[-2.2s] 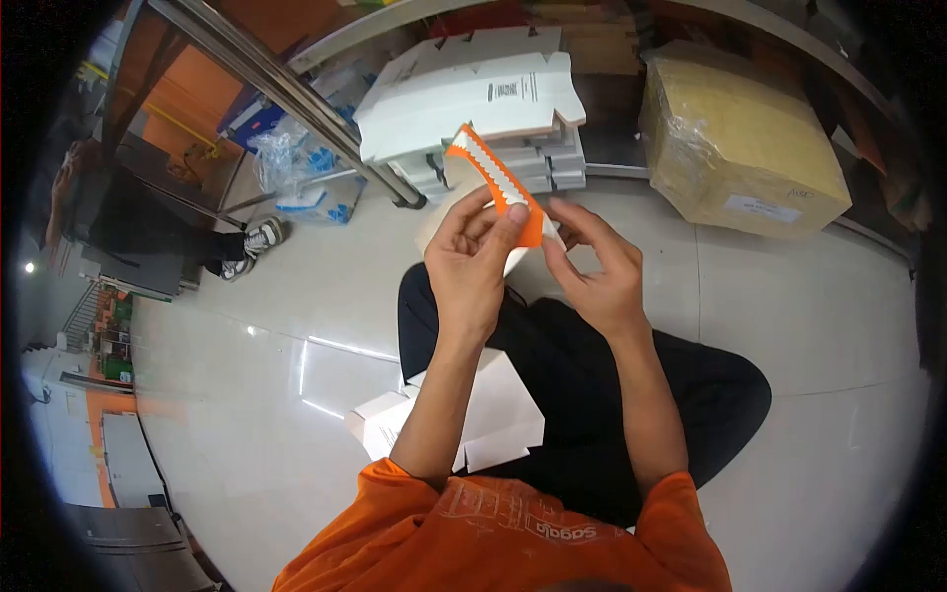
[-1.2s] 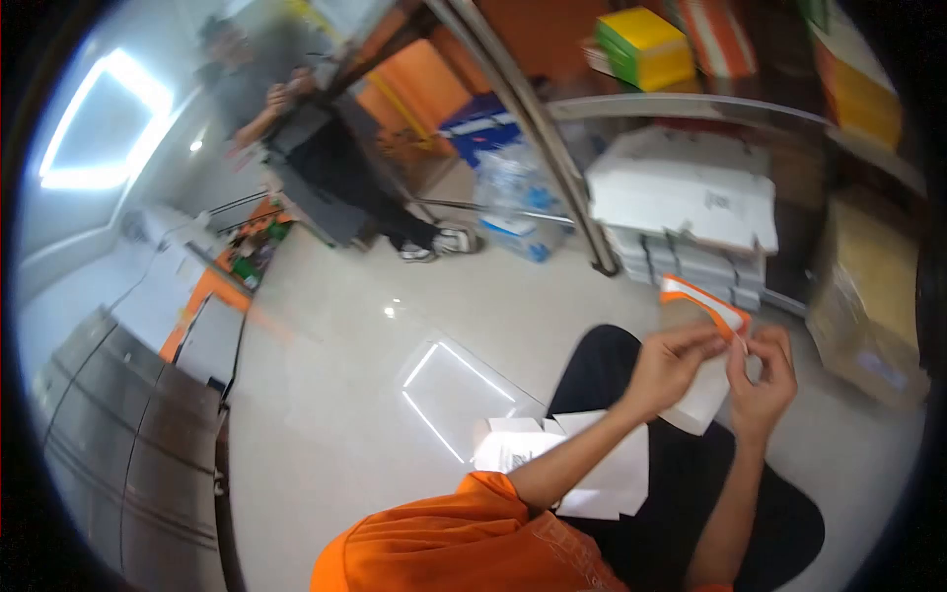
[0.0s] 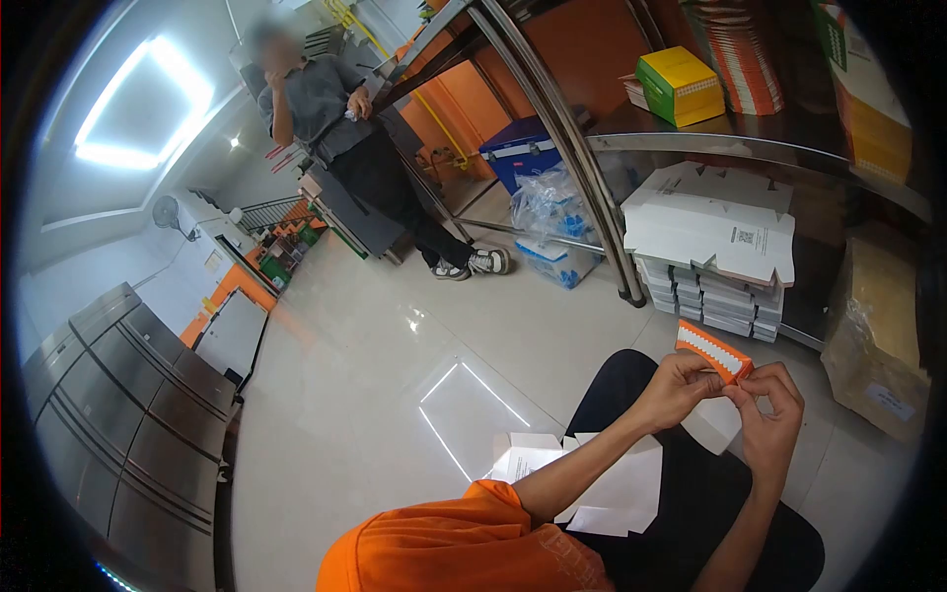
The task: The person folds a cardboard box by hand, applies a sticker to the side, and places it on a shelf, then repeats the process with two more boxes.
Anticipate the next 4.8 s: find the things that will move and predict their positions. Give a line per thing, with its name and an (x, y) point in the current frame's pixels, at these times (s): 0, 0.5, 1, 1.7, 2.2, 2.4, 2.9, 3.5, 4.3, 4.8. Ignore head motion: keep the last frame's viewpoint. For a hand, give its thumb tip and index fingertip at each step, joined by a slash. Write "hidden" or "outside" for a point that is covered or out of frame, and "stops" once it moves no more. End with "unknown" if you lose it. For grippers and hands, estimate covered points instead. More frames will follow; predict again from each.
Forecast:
folded printed cardboard burger box: (713, 382) (714, 383) (718, 388) (725, 411) (726, 432) (727, 435) (733, 445) (730, 426) hidden hidden
left hand: (721, 374)/(733, 363) (727, 370)/(741, 361) (730, 362)/(739, 357) (739, 335)/(739, 339) (741, 346)/(723, 371) (751, 348)/(730, 375) (757, 360)/(737, 382) (725, 349)/(724, 375) (795, 82)/(796, 76) (846, 77)/(831, 60)
right hand: (730, 387)/(745, 382) (740, 378)/(748, 374) (743, 371)/(748, 368) (763, 362)/(765, 358) (782, 372)/(760, 377) (790, 371)/(768, 380) (793, 352)/(780, 384) (786, 358)/(776, 386) unknown

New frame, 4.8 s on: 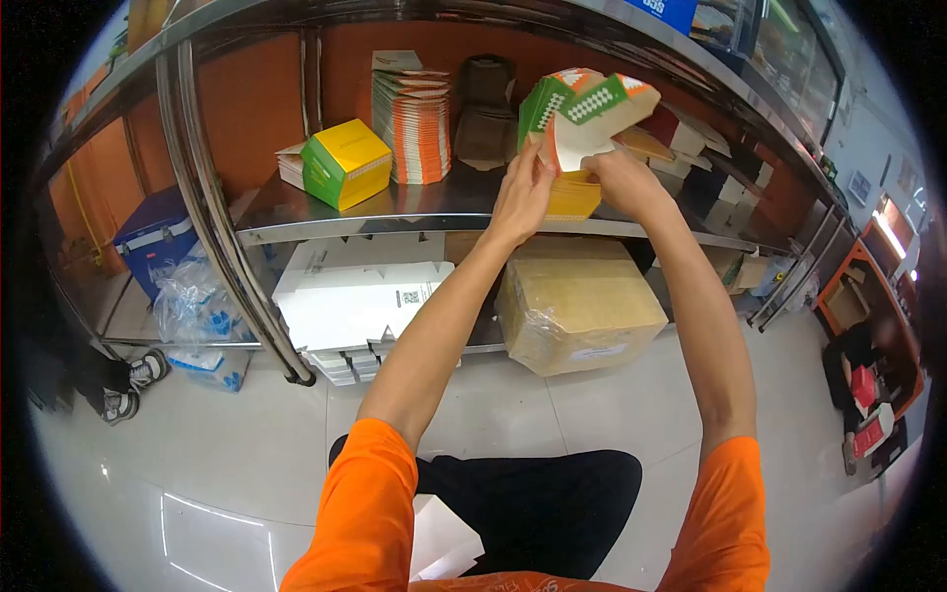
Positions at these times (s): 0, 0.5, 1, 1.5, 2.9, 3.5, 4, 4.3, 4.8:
folded printed cardboard burger box: (592, 126) (572, 130) hidden hidden hidden hidden hidden hidden hidden
'joy in every bite' cardboard box blank: (435, 540) (435, 540) (435, 540) (424, 521) (375, 459) (378, 471) (399, 454) (410, 457) (413, 446)
left hand: (552, 160)/(534, 140) (548, 156)/(532, 135) (352, 409)/(338, 378) (349, 532)/(343, 527) (413, 493)/(417, 473) (410, 459)/(396, 454) (407, 443)/(403, 455) (401, 441)/(396, 454) (423, 455)/(423, 447)
right hand: (603, 173)/(590, 171) (589, 189)/(575, 179) (508, 435)/(508, 418) (490, 497)/(494, 480) (433, 416)/(418, 405) (409, 497)/(407, 442) (421, 468)/(419, 444) (424, 463)/(421, 449) (439, 449)/(443, 444)

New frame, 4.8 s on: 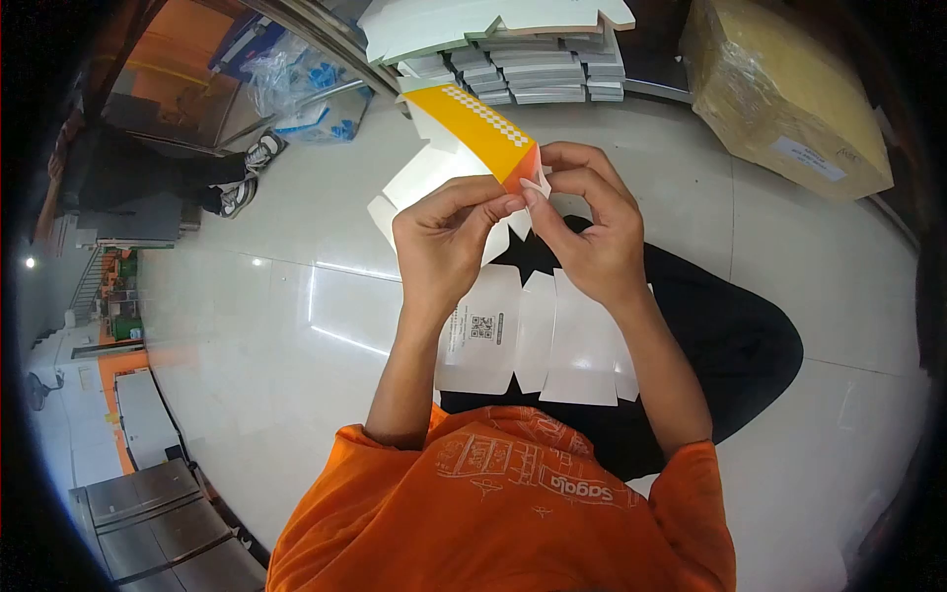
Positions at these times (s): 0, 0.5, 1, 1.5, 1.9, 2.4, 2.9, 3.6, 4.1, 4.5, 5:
'joy in every bite' cardboard box blank: (459, 170) (460, 178) (457, 177) (456, 184) (452, 209) (489, 223) (431, 201) (499, 135) (477, 140) (467, 136) (439, 149)
left hand: (508, 199)/(509, 185) (515, 214)/(515, 198) (501, 190)/(508, 180) (503, 211)/(509, 199) (389, 143)/(449, 136) (496, 164)/(533, 162) (485, 152)/(507, 149) (551, 196)/(543, 186) (532, 185)/(543, 180) (528, 182)/(537, 172) (520, 192)/(528, 173)
right hand: (533, 191)/(544, 184) (531, 213)/(544, 208) (532, 210)/(543, 199) (520, 229)/(537, 218) (526, 226)/(542, 164) (560, 211)/(544, 186) (549, 211)/(546, 187) (582, 169)/(585, 188) (556, 182)/(555, 180) (546, 184)/(547, 179) (536, 195)/(534, 186)

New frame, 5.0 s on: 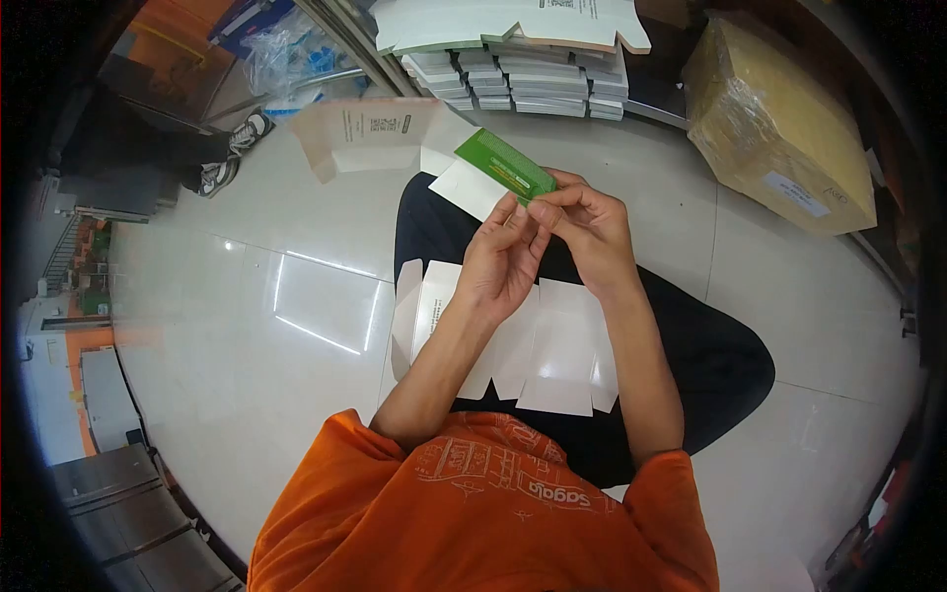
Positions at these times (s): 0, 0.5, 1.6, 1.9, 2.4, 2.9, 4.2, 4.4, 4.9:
'joy in every bite' cardboard box blank: (451, 148) (436, 176) (472, 174) (476, 173) (480, 187) (482, 217) (497, 238) stops
left hand: (519, 201)/(528, 182) (496, 203)/(510, 182) (460, 160)/(489, 160) (475, 165)/(493, 163) (484, 185)/(482, 183) (527, 207)/(503, 175) (451, 216)/(483, 191) (440, 225)/(467, 200) (420, 235)/(456, 200)
right hand: (536, 205)/(535, 196) (528, 220)/(535, 210) (555, 214)/(548, 184) (538, 216)/(535, 195) (538, 215)/(540, 193) (546, 197)/(553, 194) (577, 215)/(577, 212) (575, 211)/(573, 205) (564, 225)/(569, 218)

